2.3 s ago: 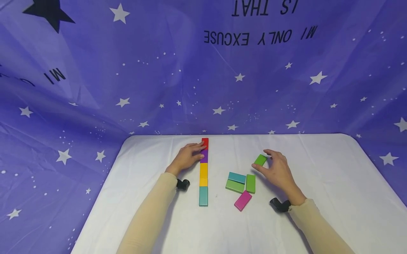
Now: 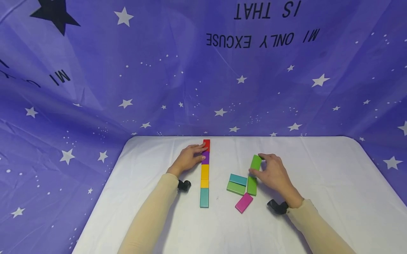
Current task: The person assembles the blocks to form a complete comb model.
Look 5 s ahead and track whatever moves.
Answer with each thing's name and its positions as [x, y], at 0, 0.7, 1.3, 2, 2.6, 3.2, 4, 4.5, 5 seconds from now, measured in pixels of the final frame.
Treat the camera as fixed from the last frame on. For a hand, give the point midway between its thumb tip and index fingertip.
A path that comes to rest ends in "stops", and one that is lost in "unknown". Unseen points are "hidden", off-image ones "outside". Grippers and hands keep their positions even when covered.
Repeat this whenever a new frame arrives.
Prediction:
green rectangular block: [256, 164] [240, 173] [224, 186] [212, 202] [206, 213] [204, 218] stops
right hand: [255, 163] [239, 174] [222, 187] [209, 204] [202, 215] [201, 221] [203, 222] [203, 221] [207, 214]

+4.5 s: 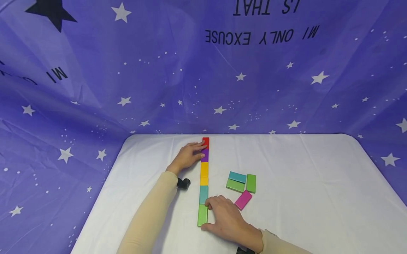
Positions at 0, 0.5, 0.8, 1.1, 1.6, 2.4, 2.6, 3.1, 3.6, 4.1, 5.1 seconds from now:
teal rectangular block: [238, 177] [238, 177] [238, 177] [238, 177] [238, 177] [236, 170] [235, 170] [235, 169] [234, 164] [232, 154] [224, 143]
right hand: [202, 219] [206, 211] [221, 192] [233, 181] [240, 176] [238, 168] [236, 169] [234, 171] [234, 166] [231, 155] [223, 144]

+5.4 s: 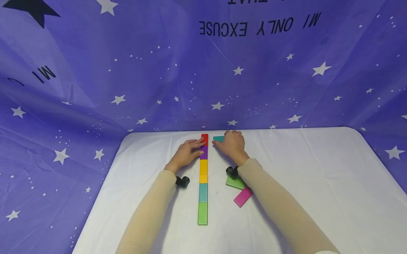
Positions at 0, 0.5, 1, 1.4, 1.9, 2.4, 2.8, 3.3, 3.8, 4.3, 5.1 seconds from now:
green rectangular block: [250, 181] [250, 181] [250, 181] [250, 181] [250, 181] [250, 181] [250, 181] [250, 181] [251, 179] [253, 176] [256, 170]
right hand: [219, 140] [216, 140] [219, 137] [218, 136] [217, 136] [221, 133] [231, 139] [245, 160] [252, 178] [255, 175] [260, 169]

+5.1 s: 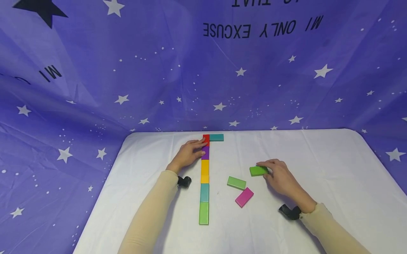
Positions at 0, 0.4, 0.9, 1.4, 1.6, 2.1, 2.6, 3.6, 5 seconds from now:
green rectangular block: [258, 170] [257, 170] [256, 169] [247, 159] [242, 154] [231, 150] [223, 148] [219, 147] [216, 147]
right hand: [261, 170] [257, 172] [258, 170] [249, 159] [243, 155] [231, 151] [224, 150] [223, 146] [225, 145]

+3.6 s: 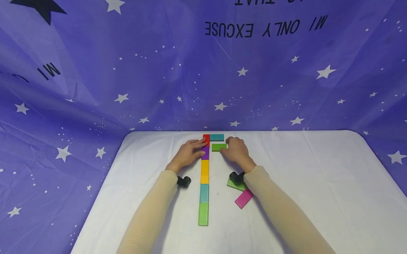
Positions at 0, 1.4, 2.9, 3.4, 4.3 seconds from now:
light green rectangular block: [237, 185] [237, 185] [236, 182] [235, 181] [233, 177]
right hand: [223, 146] [226, 145] [237, 182] [235, 182] [232, 178]

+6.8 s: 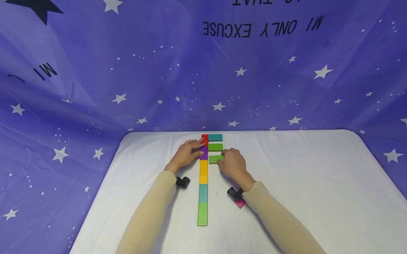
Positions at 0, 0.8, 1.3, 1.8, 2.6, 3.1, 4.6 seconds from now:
pink rectangular block: [240, 203] [240, 203] [240, 203] [240, 203] [243, 198] [243, 198] [231, 184]
right hand: [219, 159] [218, 158] [227, 156] [240, 167] [242, 194] [241, 198] [230, 184]

